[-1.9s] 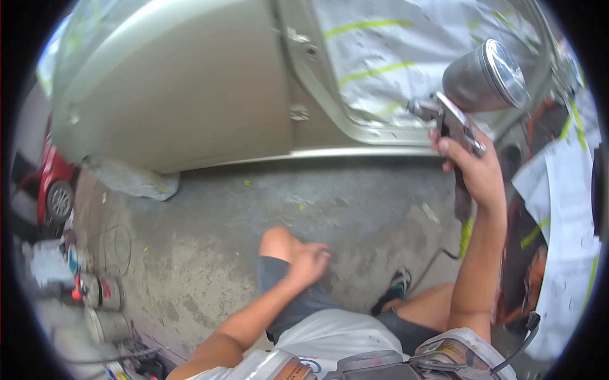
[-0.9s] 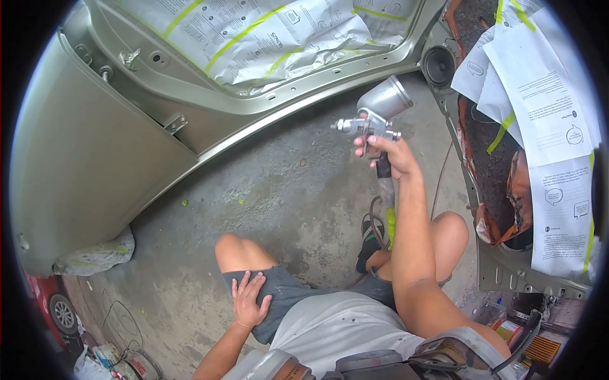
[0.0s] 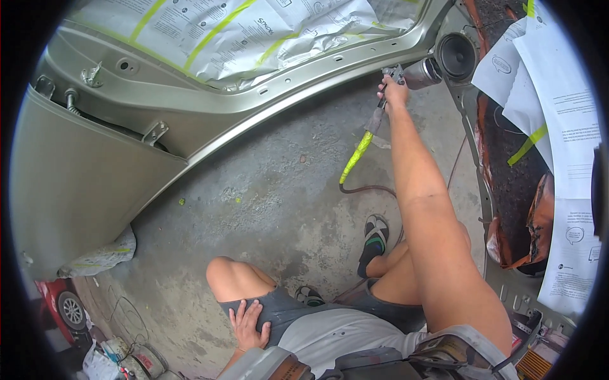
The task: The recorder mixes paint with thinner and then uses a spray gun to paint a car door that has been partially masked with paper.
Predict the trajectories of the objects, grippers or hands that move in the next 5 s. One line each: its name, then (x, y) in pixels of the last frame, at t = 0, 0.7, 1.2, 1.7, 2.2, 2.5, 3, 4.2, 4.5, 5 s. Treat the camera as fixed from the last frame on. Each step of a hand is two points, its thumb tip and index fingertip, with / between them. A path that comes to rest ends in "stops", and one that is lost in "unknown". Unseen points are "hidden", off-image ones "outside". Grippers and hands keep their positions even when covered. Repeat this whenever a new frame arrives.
metal spray gun with paint cup: (401, 76) (389, 91) (229, 165) (158, 256) (176, 258) (156, 268) (163, 264) (133, 279) (142, 268) (170, 238)
right hand: (385, 75)/(388, 75) (381, 98)/(382, 95) (224, 199)/(228, 156) (324, 210)/(310, 182) (352, 122)/(338, 97) (321, 94)/(308, 63) (228, 211)/(214, 179) (249, 209)/(233, 184) (256, 205)/(240, 180) (260, 206)/(248, 178)

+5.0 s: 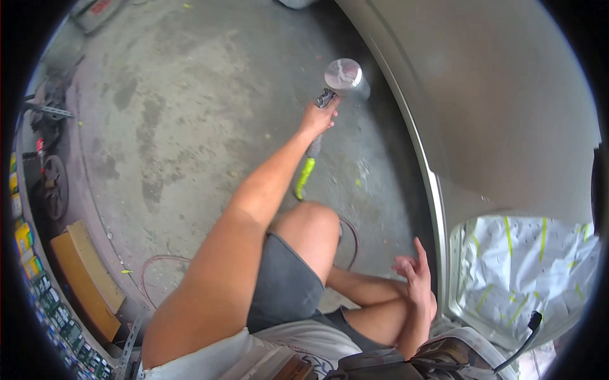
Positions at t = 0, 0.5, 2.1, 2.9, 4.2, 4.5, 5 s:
metal spray gun with paint cup: (332, 91) (394, 197) (269, 16) (355, 161) (289, 14) (305, 63) (360, 186)
left hand: (338, 99)/(339, 107) (386, 200)/(378, 195) (281, 22)/(284, 34) (356, 169)/(346, 174) (291, 22)/(278, 28) (301, 70)/(290, 68) (357, 188)/(359, 187)
right hand: (404, 263)/(418, 243) (401, 262)/(414, 241) (399, 258)/(413, 233) (395, 250)/(410, 225) (399, 258)/(415, 235) (407, 275)/(423, 254) (430, 295)/(446, 277)

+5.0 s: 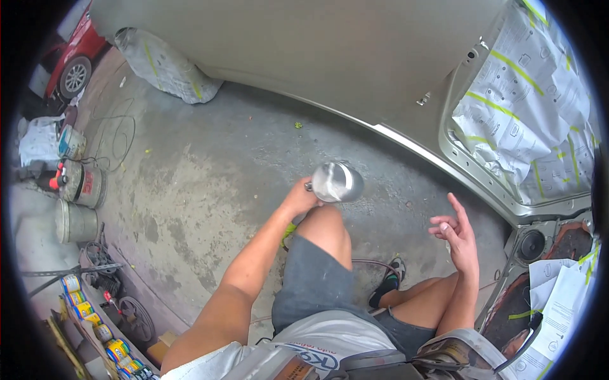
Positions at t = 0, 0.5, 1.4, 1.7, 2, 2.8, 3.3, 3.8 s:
metal spray gun with paint cup: (324, 184) (414, 207) (468, 243) (476, 254) (490, 263) (487, 272) (476, 271) (428, 207)
left hand: (322, 188)/(325, 185) (408, 213)/(403, 199) (395, 269)/(394, 247) (344, 247)/(346, 255) (324, 276)/(336, 252) (306, 276)/(319, 258) (389, 273)/(389, 265) (392, 252)/(396, 252)
right hand: (442, 224)/(450, 196) (414, 258)/(417, 239) (445, 254)/(455, 237) (459, 257)/(468, 249) (475, 264)/(478, 259) (477, 266)/(481, 263) (466, 266)/(469, 261) (413, 214)/(429, 196)

